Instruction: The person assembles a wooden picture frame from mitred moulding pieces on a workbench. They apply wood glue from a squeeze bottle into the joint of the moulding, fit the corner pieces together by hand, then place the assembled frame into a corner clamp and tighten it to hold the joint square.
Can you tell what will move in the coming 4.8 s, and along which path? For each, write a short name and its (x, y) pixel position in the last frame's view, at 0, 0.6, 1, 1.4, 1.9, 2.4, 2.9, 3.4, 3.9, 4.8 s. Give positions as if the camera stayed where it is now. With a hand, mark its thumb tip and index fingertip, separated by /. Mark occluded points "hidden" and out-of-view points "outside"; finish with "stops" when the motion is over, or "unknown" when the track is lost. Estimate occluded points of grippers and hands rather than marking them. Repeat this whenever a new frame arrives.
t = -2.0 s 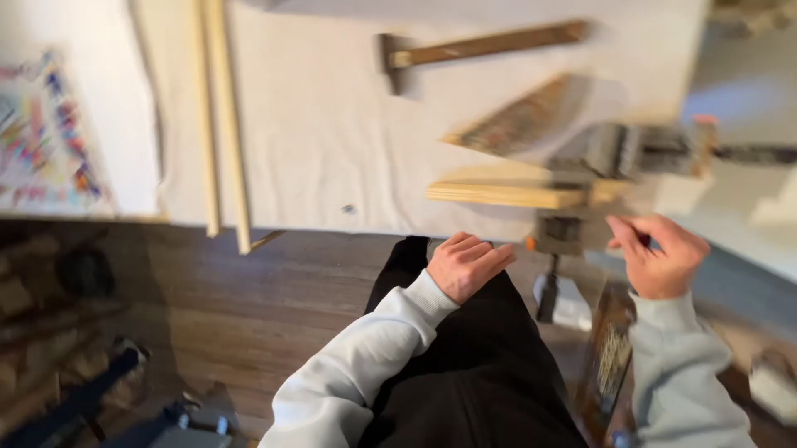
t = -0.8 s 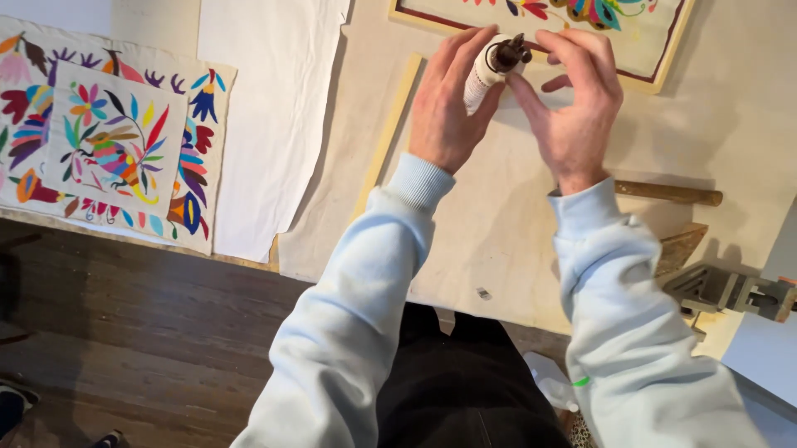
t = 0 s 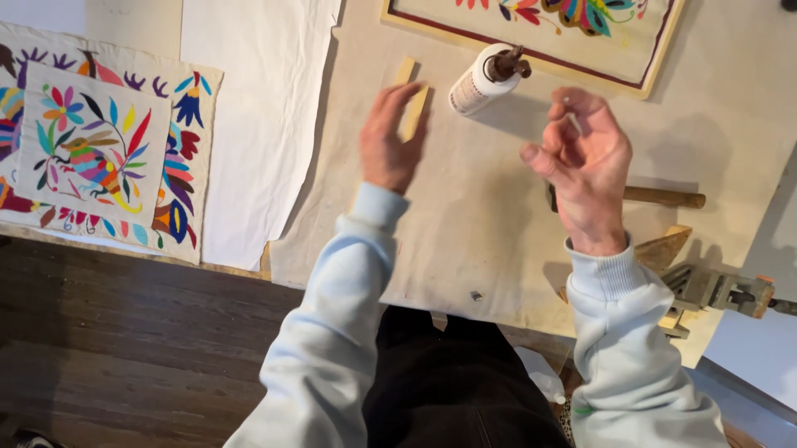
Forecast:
white glue bottle with brown nozzle: (486, 80) (486, 80) (486, 80) (486, 80) (486, 80) (486, 80) (565, 141) (786, 248) outside (770, 301)
L-shaped wooden frame moulding: hidden (370, 157) (196, 382) (190, 430) outside outside outside outside outside outside
left hand: (427, 114)/(419, 85) (368, 177)/(365, 153) (252, 295)/(249, 273) (326, 292)/(318, 286) (379, 332)/(353, 325) (370, 349)/(346, 338) (348, 349)/(327, 341) (367, 347)/(341, 343) (425, 370)/(395, 361) (454, 377)/(419, 361)
right hand: (523, 150)/(554, 98) (529, 253)/(524, 227) (515, 296)/(504, 275) (481, 319)/(474, 284) (452, 319)/(449, 281) (526, 139)/(449, 147) (590, 129)/(549, 104) (716, 237)/(684, 193) outside outside/(778, 214)

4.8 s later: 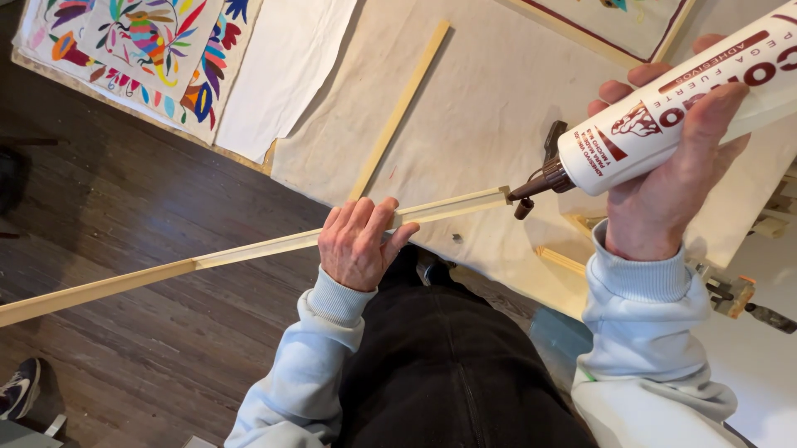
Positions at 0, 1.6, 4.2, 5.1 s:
white glue bottle with brown nozzle: (679, 115) (309, 2) hidden hidden
L-shaped wooden frame moulding: (220, 259) (341, 199) (350, 190) (350, 189)
left hand: (418, 222)/(391, 206) (535, 192)/(514, 186) stops
right hand: (715, 112)/(697, 63) outside unknown

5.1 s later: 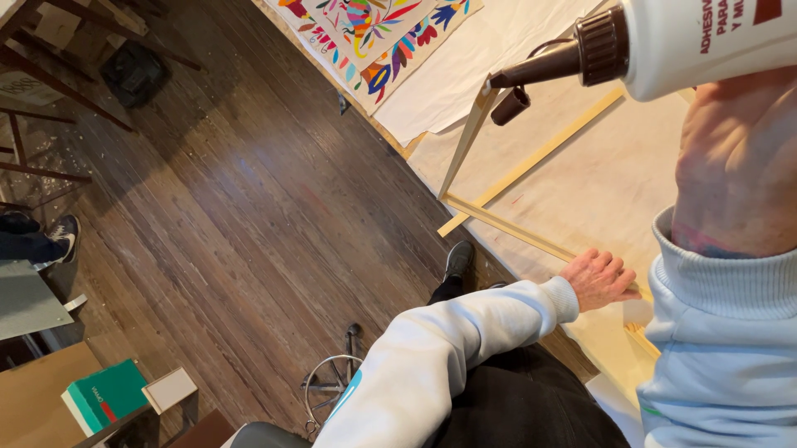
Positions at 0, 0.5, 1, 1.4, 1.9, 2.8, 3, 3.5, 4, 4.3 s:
white glue bottle with brown nozzle: hidden hidden outside (742, 140) (707, 140) stops
L-shaped wooden frame moulding: (461, 205) (461, 206) (355, 211) (322, 217) (330, 198) (446, 196) stops
left hand: (636, 293)/(620, 276) (641, 295)/(622, 279) (543, 258)/(518, 249) (496, 223)/(473, 215) (495, 211)/(478, 189) (584, 256)/(570, 222) (587, 260)/(574, 223) stops

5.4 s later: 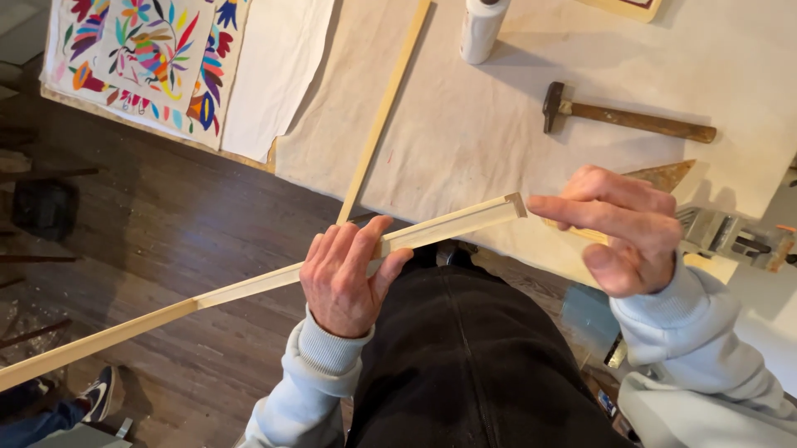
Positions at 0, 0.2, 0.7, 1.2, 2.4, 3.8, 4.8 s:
L-shaped wooden frame moulding: (220, 296) (220, 296) (219, 298) (221, 298) (355, 304) (477, 171) (285, 305)
left hand: (412, 249)/(382, 218) (413, 248)/(382, 219) (414, 252)/(384, 220) (414, 251)/(384, 220) outside (513, 198)/(474, 147) (448, 242)/(448, 193)
right hand: (588, 247)/(548, 210) (589, 260)/(546, 214) (581, 248)/(537, 194) (586, 248)/(534, 194) (440, 172)/(433, 120) (498, 175)/(522, 95) (545, 219)/(525, 204)

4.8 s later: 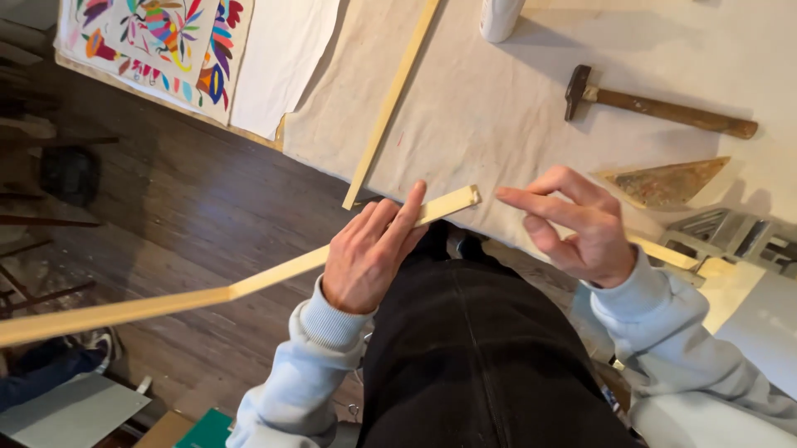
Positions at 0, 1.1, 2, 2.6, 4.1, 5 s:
L-shaped wooden frame moulding: (243, 287) (224, 300) (218, 301) (216, 306) (212, 306) (219, 272)
left hand: (424, 230)/(422, 178) (417, 251)/(419, 195) (416, 247)/(417, 192) (415, 250)/(415, 193) (409, 251)/(412, 197) (384, 255)/(399, 206)
right hand: (528, 210)/(506, 193) (510, 225)/(487, 196) (535, 261)/(496, 221) (529, 251)/(496, 217) (546, 253)/(495, 197) (475, 273)/(472, 254)

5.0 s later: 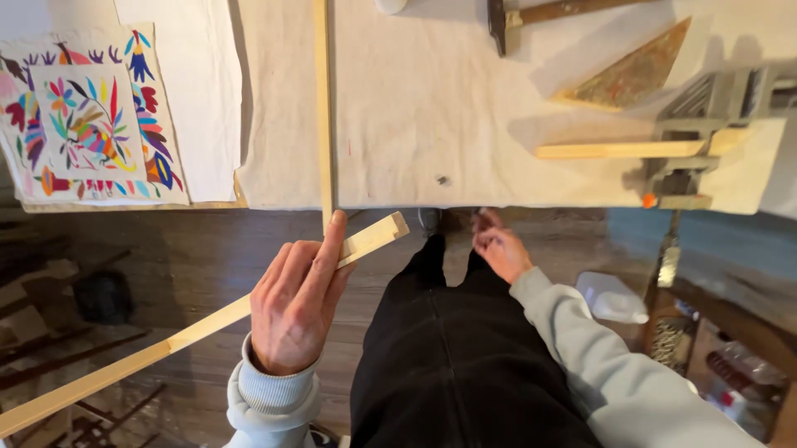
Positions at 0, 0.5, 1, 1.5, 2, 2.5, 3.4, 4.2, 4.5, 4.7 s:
L-shaped wooden frame moulding: (182, 339) (163, 301) (263, 216) (752, 93) outside outside outside outside outside outside
wooden-handled hammer: (560, 11) (560, 11) (560, 11) (560, 11) (560, 11) (560, 11) (560, 11) outside outside outside
left hand: (350, 261)/(337, 210) (353, 273)/(348, 223) (494, 419)/outside (523, 266)/(589, 203) (511, 10)/outside outside outside (571, 10)/outside (542, 30)/(556, 5) (518, 44)/(528, 23)
right hand: (483, 237)/(474, 219) (445, 267)/(430, 246) (379, 224)/(354, 194) (761, 96)/outside outside outside outside outside outside outside

